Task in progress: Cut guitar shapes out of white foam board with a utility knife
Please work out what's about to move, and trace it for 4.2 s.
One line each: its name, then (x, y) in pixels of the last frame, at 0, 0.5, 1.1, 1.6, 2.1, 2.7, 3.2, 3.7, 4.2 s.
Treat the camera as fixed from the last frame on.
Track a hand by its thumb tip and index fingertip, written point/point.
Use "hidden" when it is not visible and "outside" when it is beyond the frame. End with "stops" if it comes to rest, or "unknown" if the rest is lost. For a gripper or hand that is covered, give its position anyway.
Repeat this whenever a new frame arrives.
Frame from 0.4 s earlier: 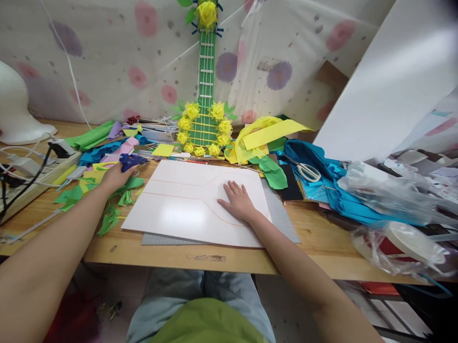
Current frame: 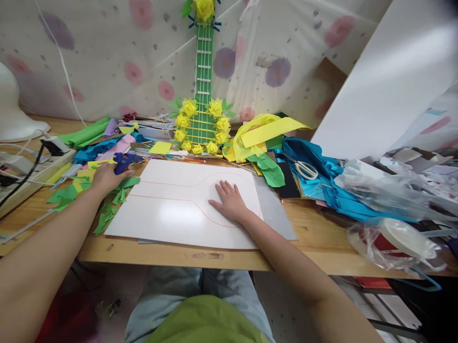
white foam board with guitar outline: (190, 200) (194, 201) (193, 201) (195, 203) (195, 203) (196, 203) (216, 204) stops
yellow and black utility knife: hidden hidden hidden hidden (232, 156) (247, 160) (241, 167) (232, 173) (232, 172)
left hand: (133, 172)/(118, 174) (104, 159)/(93, 160) (198, 182)/(199, 177) (198, 182)/(198, 176) (198, 181)/(198, 176) (198, 181)/(198, 176) (217, 183)/(215, 178) (216, 183)/(215, 179) (213, 183)/(215, 176)
right hand: (209, 201)/(215, 185) (215, 192)/(218, 185) (240, 163)/(235, 162) (240, 160)/(235, 153) (243, 157)/(241, 151) (257, 161)/(253, 160) (240, 165)/(239, 166) (231, 170)/(231, 171) (229, 172)/(232, 173)

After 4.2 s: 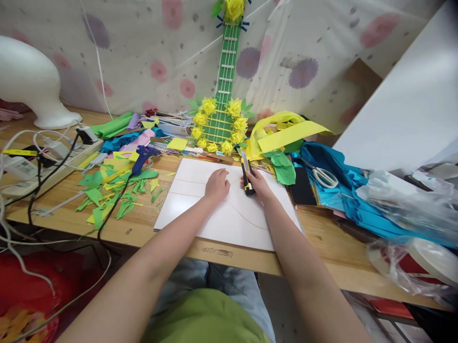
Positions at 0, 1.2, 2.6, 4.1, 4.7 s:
yellow and black utility knife: (246, 172) (188, 174) (191, 178) (195, 178) (197, 178)
left hand: (226, 181)/(229, 175) (192, 192)/(196, 186) (186, 192)/(189, 191) stops
right hand: (244, 172)/(246, 173) (192, 179)/(186, 169) (194, 182)/(189, 173) (199, 180)/(192, 174) (202, 180)/(194, 174)

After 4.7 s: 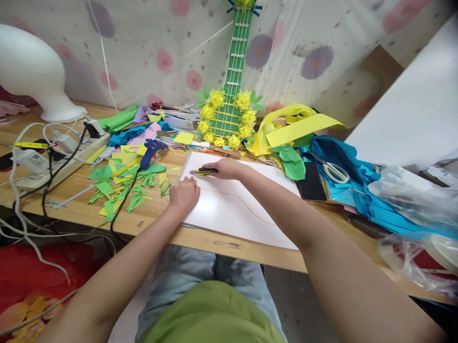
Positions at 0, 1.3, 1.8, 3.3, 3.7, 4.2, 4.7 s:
yellow and black utility knife: (205, 171) (216, 173) (218, 174) (211, 160) (195, 167) stops
right hand: (210, 174)/(202, 167) (221, 175)/(212, 169) (224, 178)/(215, 170) (215, 165)/(209, 157) (199, 170)/(193, 162) (197, 167)/(192, 163) (200, 165)/(194, 163)

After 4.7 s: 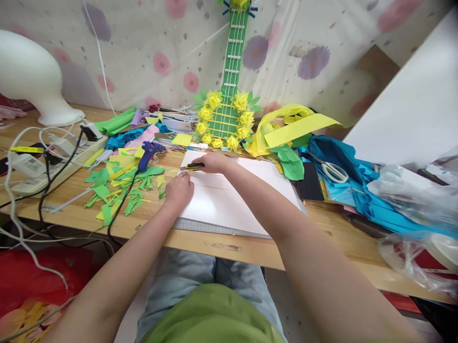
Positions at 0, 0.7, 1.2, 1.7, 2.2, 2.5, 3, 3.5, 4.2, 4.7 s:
yellow and black utility knife: (193, 167) (197, 167) (196, 169) (193, 167) (195, 167) (199, 168) (202, 168) (204, 168) (210, 168) (212, 169)
right hand: (198, 167)/(192, 165) (202, 168)/(196, 165) (200, 172)/(194, 164) (197, 169)/(191, 166) (200, 168)/(194, 165) (205, 169)/(198, 167) (208, 169)/(201, 166) (210, 169)/(203, 167) (216, 170)/(207, 167) (217, 171)/(209, 168)

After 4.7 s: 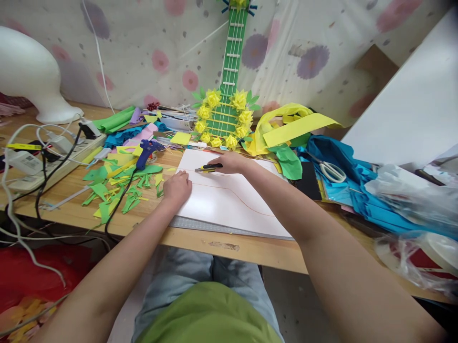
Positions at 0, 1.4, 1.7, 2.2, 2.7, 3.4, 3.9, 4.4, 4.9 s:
yellow and black utility knife: (210, 168) (215, 169) (216, 169) (219, 169) (222, 171) (225, 171) (228, 171) (230, 172) (234, 172)
right hand: (215, 170)/(207, 167) (219, 171)/(210, 167) (220, 171)/(211, 167) (223, 172)/(214, 167) (227, 172)/(219, 167) (229, 173)/(221, 168) (232, 174)/(224, 169) (235, 175)/(227, 169) (239, 175)/(230, 169)

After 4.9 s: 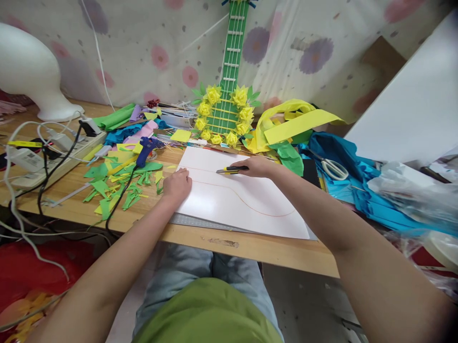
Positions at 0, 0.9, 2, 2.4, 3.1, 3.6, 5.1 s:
white foam board with guitar outline: (235, 191) (235, 191) (234, 191) (224, 196) (219, 195) stops
left hand: (187, 178)/(190, 176) (187, 177)/(190, 176) (187, 177)/(189, 174) (178, 169)/(182, 165) (203, 169)/(199, 161) stops
right hand: (239, 172)/(231, 167) (245, 172)/(236, 168) (249, 170)/(240, 167) (239, 173)/(230, 171) (236, 173)/(228, 172) (239, 171)/(230, 170) (244, 168)/(234, 166)

